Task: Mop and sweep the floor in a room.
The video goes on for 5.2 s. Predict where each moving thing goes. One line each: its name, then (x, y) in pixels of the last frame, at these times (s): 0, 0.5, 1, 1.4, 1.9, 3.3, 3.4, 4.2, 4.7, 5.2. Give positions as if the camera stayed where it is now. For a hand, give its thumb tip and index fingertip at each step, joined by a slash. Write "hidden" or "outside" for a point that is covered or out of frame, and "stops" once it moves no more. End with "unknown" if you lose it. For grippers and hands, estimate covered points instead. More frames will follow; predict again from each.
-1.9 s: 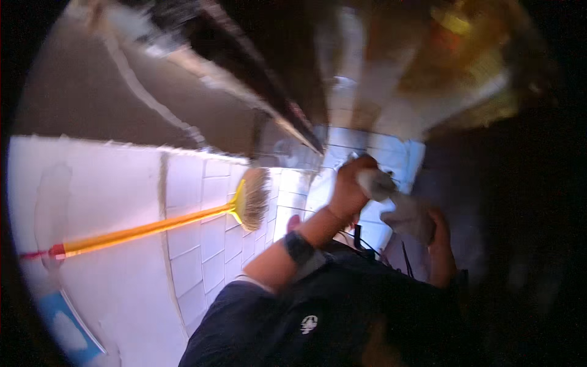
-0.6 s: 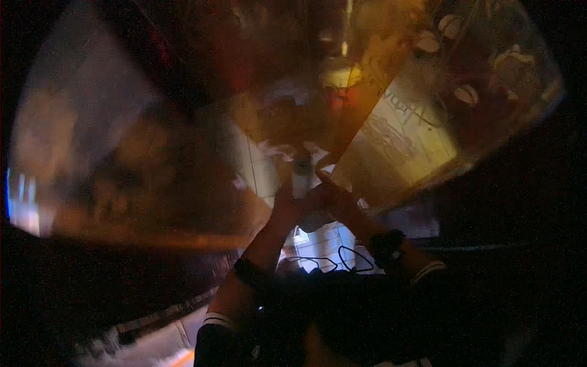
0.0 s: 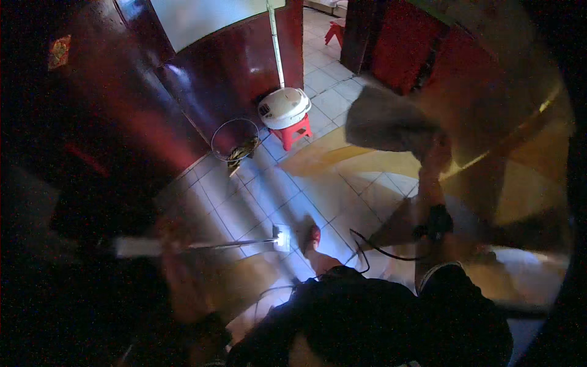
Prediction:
flat mop with metal pole and white grip: (206, 245) (193, 184) (312, 83) (403, 67) (459, 79) (516, 149) (514, 150) (526, 154) (521, 161) (521, 161)
gray cleaning cloth: (385, 122) (380, 128) (385, 145) (405, 98) (444, 120) (497, 185) (498, 187) (496, 195) stops
left hand: (166, 235)/(166, 221) (168, 176)/(165, 176) (319, 85)/(319, 85) (412, 75)/(416, 70) (462, 86)/(461, 87) (515, 154)/(516, 155) (514, 155)/(514, 156) (525, 154)/(526, 152) (531, 153)/(530, 155) (530, 148)/(531, 149)
right hand: (424, 134)/(433, 126) (400, 96)/(390, 95) (400, 107)/(394, 106) (437, 71)/(431, 71) (471, 101)/(465, 100) (518, 188)/(519, 185) (517, 188)/(517, 186) (506, 174)/(510, 180) (510, 163)/(511, 163) (510, 163)/(511, 162)

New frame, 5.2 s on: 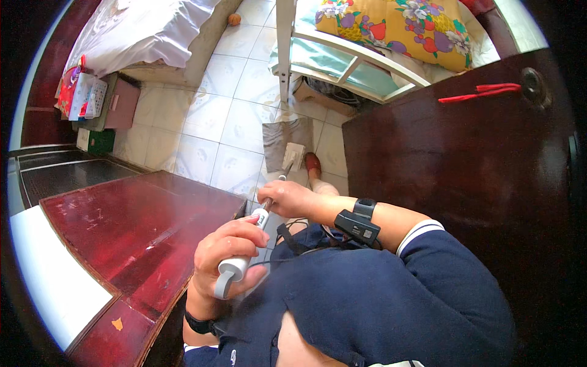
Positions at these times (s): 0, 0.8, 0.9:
flat mop with metal pole and white grip: (269, 202) (277, 162) (278, 160)
left hand: (265, 269)/(256, 256) (290, 221)/(271, 175) (293, 222)/(277, 172)
right hand: (270, 205)/(263, 202) (263, 203)/(247, 186) (264, 205)/(248, 188)

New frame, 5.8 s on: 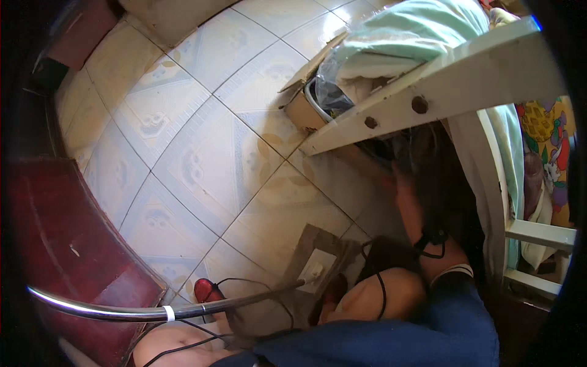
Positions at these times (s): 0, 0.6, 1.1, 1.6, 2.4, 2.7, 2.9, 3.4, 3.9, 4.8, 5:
flat mop with metal pole and white grip: hidden hidden hidden hidden hidden outside outside (348, 319) (319, 325) (330, 342) outside
gray cleaning cloth: (316, 264) (316, 264) (316, 264) (316, 264) (316, 264) (317, 264) (336, 221) (371, 127) (370, 125) (407, 188) (370, 190)
cardboard box of cables and plastic wrap: (353, 124) (336, 82) (282, 30) stops
right hand: (390, 171)/(387, 173) (351, 123)/(347, 117) (352, 192)/(349, 187) outside/(204, 365) outside outside outside (309, 329)/(305, 325) (292, 309)/(302, 304) (309, 283)/(331, 270) (192, 318)/(234, 301)

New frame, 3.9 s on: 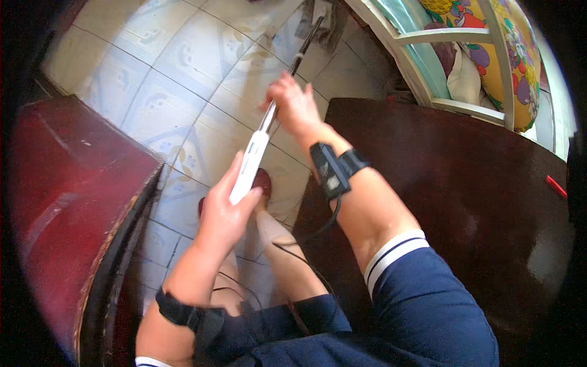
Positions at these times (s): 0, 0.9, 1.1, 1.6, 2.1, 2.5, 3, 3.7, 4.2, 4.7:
flat mop with metal pole and white grip: (283, 87) (289, 88) (256, 59) (356, 75) (279, 6) outside outside outside outside (369, 107)
gray cleaning cloth: (323, 22) (356, 66) (322, 59) (324, 62) (327, 66) (333, 46) (337, 47) (337, 47) (325, 56) (380, 123)
dark red wooden door: (454, 193) (454, 193) (454, 193) (454, 193) (454, 193) (486, 258) (466, 304) outside outside outside
left hand: (255, 189)/(238, 151) (205, 172)/(202, 129) (73, 215)/(71, 129) (342, 56)/(333, 40) unknown
right hand: (266, 107)/(273, 101) (276, 88)/(291, 85) (207, 73)/(231, 71) (343, 83)/(345, 87) (237, 31)/(257, 32) (448, 108)/(451, 108) (502, 141)/(499, 137) (198, 9)/(255, 45) outside (337, 79)/(343, 88)

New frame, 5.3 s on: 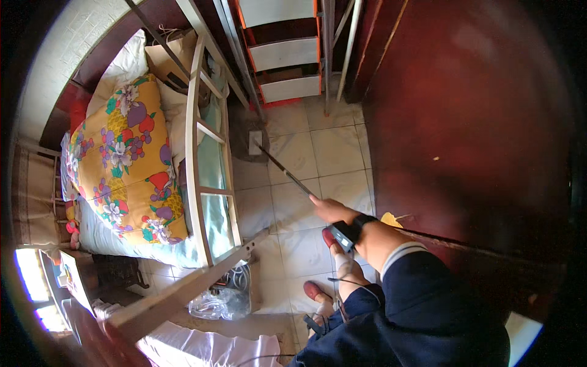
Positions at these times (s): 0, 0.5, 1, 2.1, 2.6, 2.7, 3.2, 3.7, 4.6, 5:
flat mop with metal pole and white grip: (292, 176) (335, 229) (315, 162) (333, 161) (331, 156) (323, 150) (371, 221) (364, 176) (310, 194) (286, 194)
gray cleaning cloth: (250, 139) (293, 176) (283, 121) (299, 116) (302, 118) (297, 114) (339, 162) (341, 123) (264, 156) (257, 148)
left hand: (113, 331)/(98, 316) (99, 334)/(81, 319) (97, 344)/(81, 324) (101, 351)/(79, 332) (96, 343)/(78, 327) (93, 340)/(77, 325) (99, 331)/(83, 317) (91, 340)/(74, 326) (103, 347)/(83, 330) (94, 348)/(77, 331)
right hand: (318, 209)/(313, 196) (364, 278)/(363, 264) (333, 200)/(330, 185) (353, 199)/(354, 185) (347, 194)/(345, 178) (336, 187)/(336, 175) (380, 272)/(385, 258) (370, 218)/(375, 199) (346, 228)/(340, 209) (312, 229)/(302, 211)

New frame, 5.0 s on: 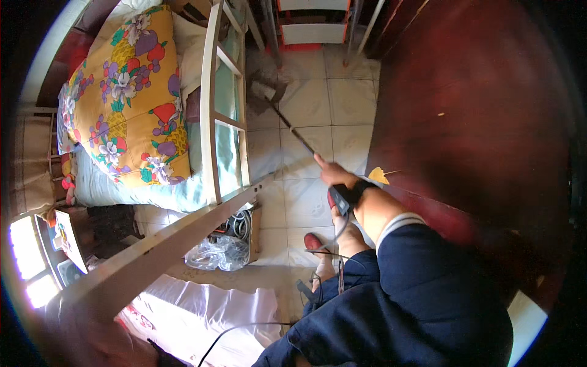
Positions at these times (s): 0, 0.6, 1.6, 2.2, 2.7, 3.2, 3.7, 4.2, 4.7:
flat mop with metal pole and white grip: (298, 136) (359, 255) (268, 297) (311, 331) (324, 309) (379, 228) (390, 219) (385, 215) (390, 212)
gray cleaning cloth: (265, 93) (311, 197) stops
cardboard box of cables and plastic wrap: (229, 239) (229, 239) (229, 239) (229, 239) (229, 239) (229, 239) (236, 234) (241, 227) (248, 228)
dark red wooden door: (463, 115) (463, 115) outside (278, 178) stops
left hand: (75, 320)/(56, 300) (77, 283)/(65, 275) (238, 321)/(234, 312) (305, 357)/(302, 353) (344, 320)/(344, 319) (366, 222)/(363, 221) (346, 194)/(343, 192) (344, 201)/(341, 198) (345, 202)/(343, 198)
right hand: (323, 175)/(314, 155) (386, 281)/(388, 271) (285, 96)/(281, 86) (273, 117)/(265, 108) (259, 260)/(258, 256) (249, 209)/(240, 207) (247, 212)/(242, 204) (259, 190)/(253, 183) (259, 240)/(246, 247)

